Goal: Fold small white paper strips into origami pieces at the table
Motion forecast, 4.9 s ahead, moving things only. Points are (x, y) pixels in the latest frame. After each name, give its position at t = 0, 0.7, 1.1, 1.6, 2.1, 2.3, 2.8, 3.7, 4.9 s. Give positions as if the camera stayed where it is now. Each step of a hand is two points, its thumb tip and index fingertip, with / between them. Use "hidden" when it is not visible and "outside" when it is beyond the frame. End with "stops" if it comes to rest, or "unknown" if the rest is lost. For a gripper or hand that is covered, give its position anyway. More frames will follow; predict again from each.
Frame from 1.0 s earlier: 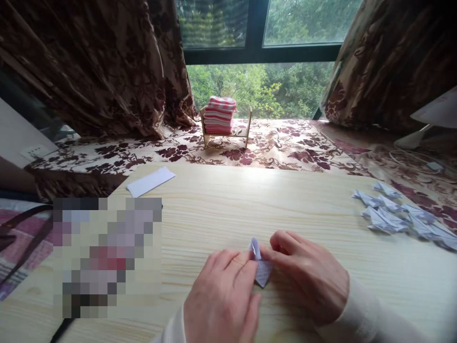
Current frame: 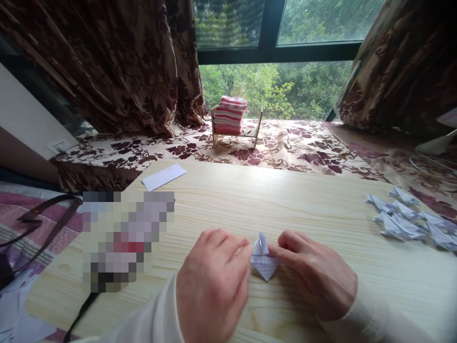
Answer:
small folded white paper piece: (264, 258) (266, 253) (262, 251) (259, 251) (259, 249) (260, 249) (259, 252) stops
left hand: (248, 264)/(260, 249) (287, 300)/(270, 256) (281, 297)/(271, 257) (287, 296)/(269, 260) (288, 296)/(270, 260) (288, 297)/(269, 261) (289, 296)/(269, 258) (288, 296)/(266, 258) (281, 299)/(265, 258)
right hand: (282, 255)/(262, 251) (294, 256)/(268, 249) (269, 240)/(264, 235) (267, 245)/(262, 247) (268, 251)/(260, 248) (265, 248)/(263, 243) (271, 246)/(263, 251) (267, 245)/(262, 247) (268, 241)/(264, 247)

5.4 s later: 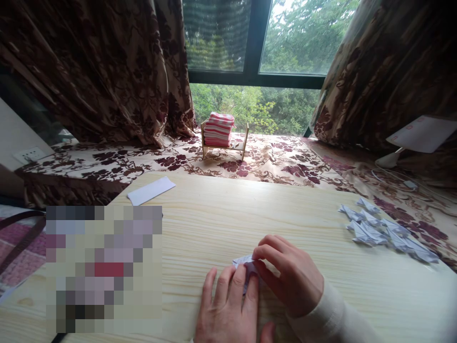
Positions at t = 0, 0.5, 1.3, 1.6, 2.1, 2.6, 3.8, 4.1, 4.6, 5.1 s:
small folded white paper piece: (248, 268) (247, 267) (250, 268) (252, 267) (252, 267) (256, 272) (260, 267) stops
left hand: (273, 313)/(256, 276) (276, 313)/(255, 277) (245, 297)/(256, 281) unknown
right hand: (256, 257)/(254, 266) (259, 262)/(251, 265) (259, 260)/(252, 261) (259, 259)/(260, 261) (260, 257)/(256, 263) (260, 257)/(257, 262) (268, 257)/(264, 265) (279, 261)/(269, 263) (281, 266)/(269, 275) (276, 271)/(260, 264)

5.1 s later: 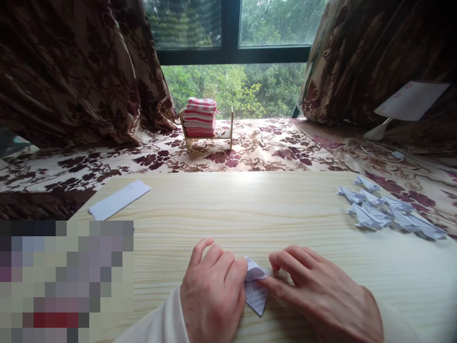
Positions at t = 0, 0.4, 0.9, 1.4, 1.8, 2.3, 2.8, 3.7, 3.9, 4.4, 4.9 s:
left hand: (238, 269)/(248, 272) (238, 268)/(248, 274) (247, 305)/(252, 292) (247, 302)/(249, 279) (246, 302)/(249, 279) (245, 302)/(254, 277) (246, 303)/(254, 277) (245, 300)/(256, 282) (242, 286)/(255, 272) (242, 285)/(252, 270) (242, 283)/(248, 279)
right hand: (275, 287)/(255, 277) (272, 281)/(263, 279) (271, 283)/(263, 280) (269, 282)/(255, 266) (274, 288)/(258, 276) (277, 286)/(259, 280) (276, 280)/(255, 273) (265, 271)/(255, 278) (265, 272)/(258, 280) (262, 271)/(250, 272) (264, 270)/(260, 278)

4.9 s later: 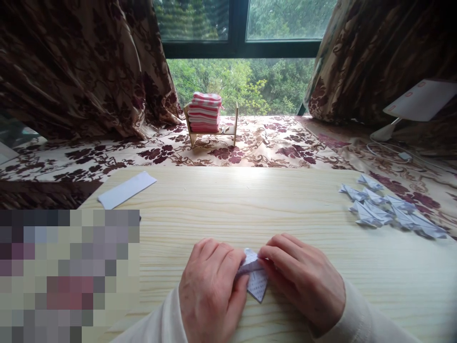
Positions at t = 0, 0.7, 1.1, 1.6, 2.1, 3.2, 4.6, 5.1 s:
small folded white paper piece: (254, 272) (255, 271) (254, 272) (258, 277) (258, 278) (254, 277) (249, 274) (245, 271)
left hand: (244, 268)/(250, 264) (246, 264)/(249, 273) (246, 264)/(251, 265) (248, 262)/(251, 278) (246, 262)/(249, 281) (245, 269)/(252, 258) (234, 273)/(247, 268) (225, 260)/(232, 244)
right hand: (265, 257)/(261, 265) (260, 258)/(264, 265) (261, 260)/(263, 267) (261, 260)/(263, 269) (264, 263)/(257, 269) (265, 271)/(265, 283) (257, 259)/(260, 269) (254, 253)/(249, 254)

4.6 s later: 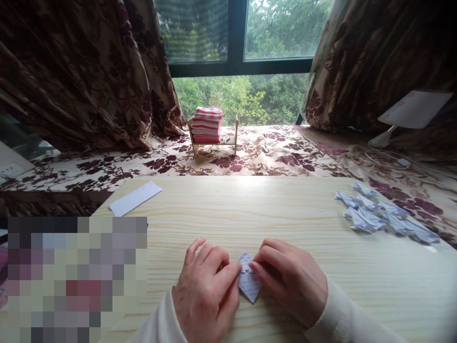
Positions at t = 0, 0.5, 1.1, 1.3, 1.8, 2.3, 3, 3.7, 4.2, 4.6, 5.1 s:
small folded white paper piece: (248, 277) (244, 275) (246, 246) (245, 242) (241, 247) (243, 248) (242, 249) (244, 253) (239, 243) (243, 241) (242, 248)
left hand: (234, 275)/(246, 272) (225, 262)/(231, 248) (239, 239)/(247, 252) (233, 233)/(250, 249) (242, 244)/(252, 249) (249, 246)/(261, 248) (241, 238)/(261, 251) (241, 244)/(263, 245) (235, 232)/(250, 235) (249, 247)/(257, 237) (250, 244)/(257, 246)
right hand: (254, 263)/(258, 273) (252, 258)/(247, 259) (250, 239)/(253, 244) (252, 233)/(254, 240) (248, 242)/(250, 245) (257, 241)/(245, 239) (254, 246)/(242, 245) (252, 242)/(248, 241) (256, 244)/(248, 236) stops

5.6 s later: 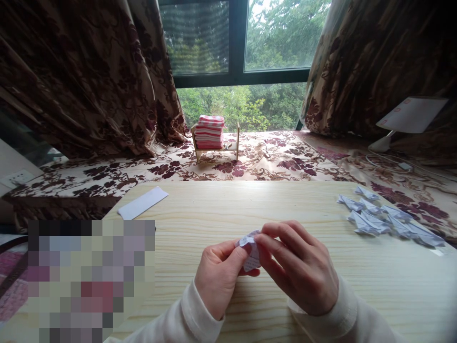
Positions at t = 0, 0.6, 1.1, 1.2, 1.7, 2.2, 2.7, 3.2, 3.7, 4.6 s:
small folded white paper piece: (251, 251) (248, 249) (246, 253) (247, 253) (256, 246) (258, 248) (255, 244) (249, 255) (252, 270) (253, 229)
left hand: (258, 243)/(263, 244) (253, 240)/(260, 245) (248, 237)/(257, 245) (249, 237)/(257, 243) (255, 247)/(260, 233) (257, 247)/(264, 239) (251, 241)/(260, 241) (248, 239)/(251, 242) (251, 243)/(243, 258) (251, 241)/(248, 249)
right hand: (265, 246)/(251, 242) (261, 248)/(247, 243) (260, 251)/(246, 247) (261, 251)/(248, 247) (262, 241)/(259, 245) (260, 242)/(258, 247) (267, 228)/(256, 240) (257, 244)/(259, 257) (256, 244)/(262, 264) (261, 233)/(264, 246)

